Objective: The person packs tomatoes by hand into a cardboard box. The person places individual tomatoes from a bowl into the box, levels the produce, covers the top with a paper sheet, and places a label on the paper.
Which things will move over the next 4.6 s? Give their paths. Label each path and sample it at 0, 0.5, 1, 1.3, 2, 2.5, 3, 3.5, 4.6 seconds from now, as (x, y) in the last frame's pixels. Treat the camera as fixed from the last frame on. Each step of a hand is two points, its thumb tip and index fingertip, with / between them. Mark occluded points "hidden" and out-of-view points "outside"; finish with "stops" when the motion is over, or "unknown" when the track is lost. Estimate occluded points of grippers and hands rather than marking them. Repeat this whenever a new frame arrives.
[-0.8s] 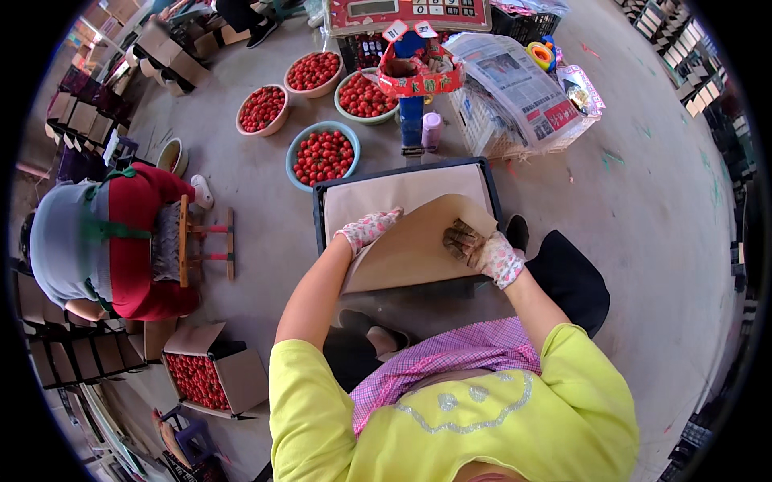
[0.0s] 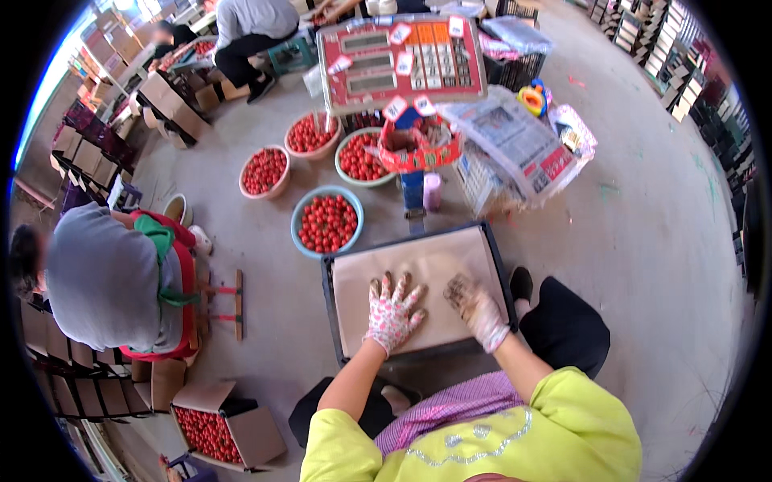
brown paper sheet: (417, 293) (403, 302) (409, 297) stops
strip of clear tape: (318, 123) (318, 123) (318, 123) (318, 123) (326, 177) (388, 265) (387, 275) (398, 279) hidden
left hand: (423, 313)/(421, 287) (368, 290)/(355, 269) (371, 284)/(366, 281) (340, 196)/(341, 198) (321, 187)/(320, 176) (386, 264)/(384, 266) (374, 263)/(361, 253) (386, 263)/(389, 265) (404, 285)/(398, 260)
right hand: (475, 280)/(457, 275) (421, 294)/(425, 263) (421, 299)/(419, 269) (422, 296)/(424, 263) (417, 301)/(417, 266) (417, 298)/(417, 265) (416, 297)/(412, 271) (415, 300)/(411, 272) (416, 299)/(421, 263)

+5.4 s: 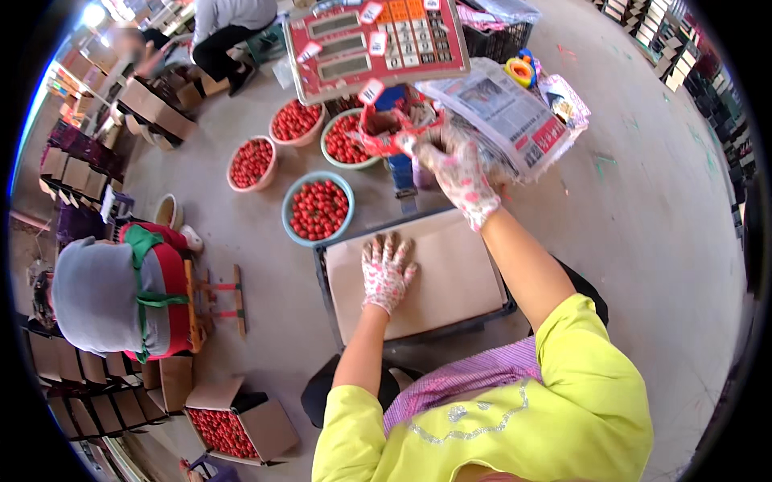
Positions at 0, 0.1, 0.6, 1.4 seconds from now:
small red-edged white label: (407, 142) (424, 221) (427, 239) (425, 236)
left hand: (415, 268)/(409, 243) (415, 266)/(409, 241) (424, 262)/(424, 236) (398, 265)/(381, 242)
right hand: (412, 147)/(419, 156) (430, 214)/(433, 224) (434, 242)/(431, 246) (449, 260)/(442, 248)

